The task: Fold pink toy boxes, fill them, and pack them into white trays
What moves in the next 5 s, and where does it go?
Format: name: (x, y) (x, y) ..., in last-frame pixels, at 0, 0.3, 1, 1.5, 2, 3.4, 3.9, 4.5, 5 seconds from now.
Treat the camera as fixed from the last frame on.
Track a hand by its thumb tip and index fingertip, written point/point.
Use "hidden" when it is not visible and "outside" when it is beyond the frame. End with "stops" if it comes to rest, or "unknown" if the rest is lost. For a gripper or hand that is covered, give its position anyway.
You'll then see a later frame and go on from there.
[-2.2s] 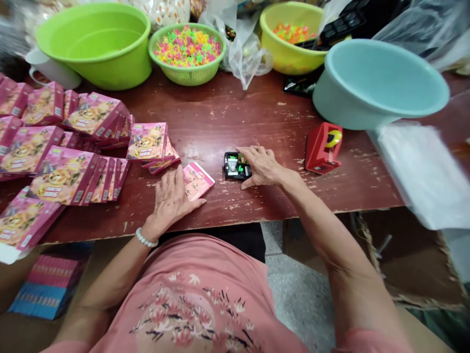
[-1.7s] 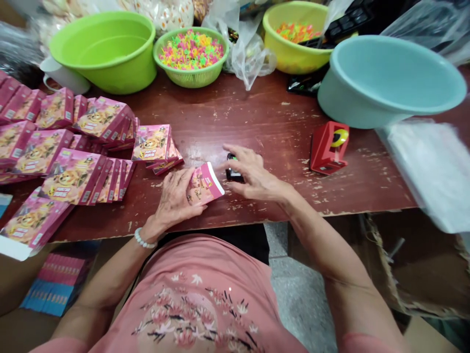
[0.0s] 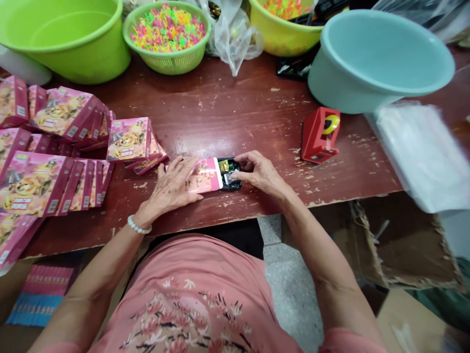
pink toy box: (200, 176) (202, 176) (198, 182) (183, 228) (182, 242) (188, 243) (200, 220) (204, 208) (201, 203)
left hand: (199, 195)/(199, 158) (201, 196)/(199, 161) (195, 195)/(197, 168) (182, 231)/(167, 205) (171, 230)/(166, 228) (189, 228)/(188, 220) (195, 213)/(194, 201) (193, 212)/(201, 203) (190, 205)/(208, 196)
right hand: (232, 175)/(235, 161) (230, 178)/(234, 176) (213, 185)/(211, 168) (197, 221)/(206, 199) (197, 222)/(203, 222) (204, 230)/(209, 218) (215, 211)/(224, 197) (219, 207)/(230, 206) (218, 201)/(218, 192)

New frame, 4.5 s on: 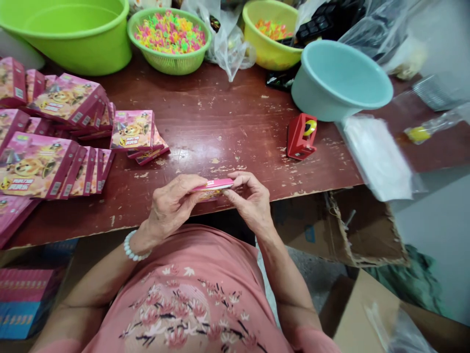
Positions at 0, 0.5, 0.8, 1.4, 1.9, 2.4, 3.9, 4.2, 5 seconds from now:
pink toy box: (210, 189) (208, 186) (208, 186) (214, 186) (209, 184) (212, 182) (203, 184) (207, 180) (213, 178)
left hand: (201, 192)/(209, 184) (197, 188)/(215, 179) (200, 188)/(214, 180) (207, 188)/(214, 176) (207, 187)/(211, 167) (202, 183)/(216, 173) (195, 182)/(202, 174) (193, 180)/(200, 174) (192, 185)/(209, 174)
right hand: (223, 189)/(232, 189) (222, 185)/(223, 175) (221, 186)/(218, 180) (221, 187)/(221, 182) (217, 181)/(217, 184) (223, 185)/(220, 173) unknown

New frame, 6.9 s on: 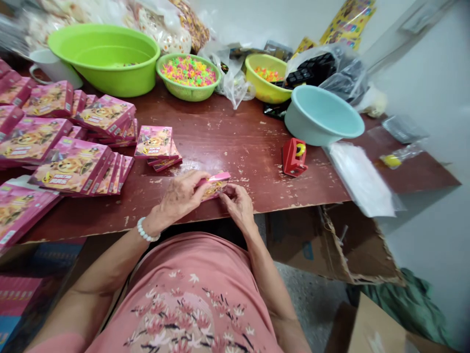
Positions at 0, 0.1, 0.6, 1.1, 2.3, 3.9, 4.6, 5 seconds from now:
pink toy box: (214, 185) (211, 184) (197, 165) (152, 134) stops
pink toy box: (20, 206) (20, 206) (20, 206) (24, 204) outside (189, 212) (211, 193) (212, 196)
left hand: (207, 180)/(210, 178) (203, 176)/(205, 172) (169, 169)/(168, 158) (28, 198)/outside outside (198, 223)/(204, 191) (211, 213)/(213, 186) (207, 208)/(196, 201)
right hand: (220, 191)/(224, 184) (219, 191)/(222, 184) (206, 163)/(207, 159) (163, 108)/(167, 111) (186, 157)/(187, 152) unknown

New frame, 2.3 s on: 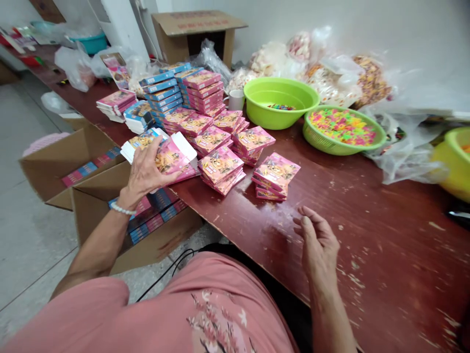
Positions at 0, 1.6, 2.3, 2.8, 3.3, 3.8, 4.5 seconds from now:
pink toy box: (169, 157) (266, 262) (302, 266) (299, 270) (288, 248) (276, 270) (270, 279)
left hand: (178, 171)/(161, 135) (285, 295)/(302, 263) (299, 295)/(312, 265) (293, 283)/(279, 260) (293, 261)/(285, 258) (279, 270)/(273, 235) (281, 255)/(288, 247)

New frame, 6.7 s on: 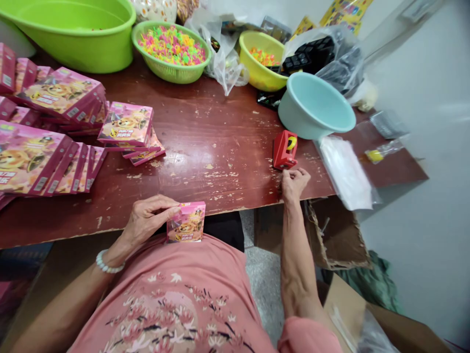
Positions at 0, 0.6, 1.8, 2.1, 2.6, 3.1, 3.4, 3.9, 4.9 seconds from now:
pink toy box: (186, 222) (180, 225) (196, 180) (197, 184) (198, 184) (202, 177) (197, 182) (176, 180) (189, 178)
black tray of toy parts: (269, 99) (269, 99) (269, 99) (273, 95) (269, 102) (241, 139) (238, 148) (233, 150) (212, 179)
left hand: (177, 208)/(180, 208) (175, 215)/(179, 213) (176, 194)/(182, 177) (184, 194)/(188, 169) (184, 195)/(188, 170) (205, 194)/(193, 161) (193, 199)/(185, 161) (183, 202)/(178, 163) (184, 199)/(185, 160)
right hand: (285, 165)/(287, 170) (185, 212)/(192, 194) (266, 118)/(270, 109) (270, 109)/(275, 100) (265, 112)/(266, 108) (241, 153)/(242, 144) (220, 171)/(213, 171) (233, 165)/(231, 135) (208, 195)/(201, 162)

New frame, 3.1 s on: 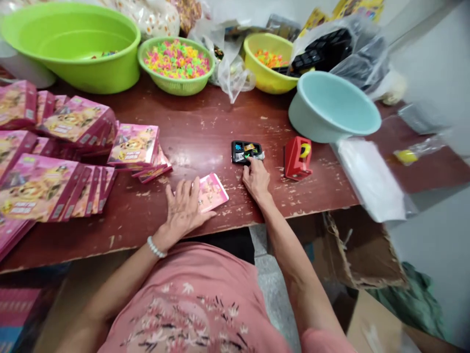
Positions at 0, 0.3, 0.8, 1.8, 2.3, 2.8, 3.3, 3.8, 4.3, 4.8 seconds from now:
pink toy box: (208, 194) (202, 200) (180, 202) (194, 196) (194, 196) (196, 204) (191, 238) (186, 251) stops
black tray of toy parts: (247, 152) (243, 165) (239, 162) (217, 198) (218, 194) (207, 206) (190, 225) (185, 234) (185, 239) hidden
left hand: (211, 211)/(197, 178) (199, 217)/(189, 180) (187, 226)/(182, 183) (190, 218)/(190, 177) (190, 217)/(192, 182) (195, 222)/(198, 190) (193, 242)/(190, 215) (175, 250)/(170, 235) (176, 241)/(168, 223) (183, 239)/(182, 232)
right hand: (248, 166)/(248, 156) (225, 189)/(218, 188) (239, 178)/(236, 147) (214, 213)/(205, 180) (226, 195)/(228, 193) (208, 208)/(211, 208) (207, 231)/(217, 208) (204, 239)/(203, 227) (202, 236)/(204, 222) (203, 235)/(205, 233)

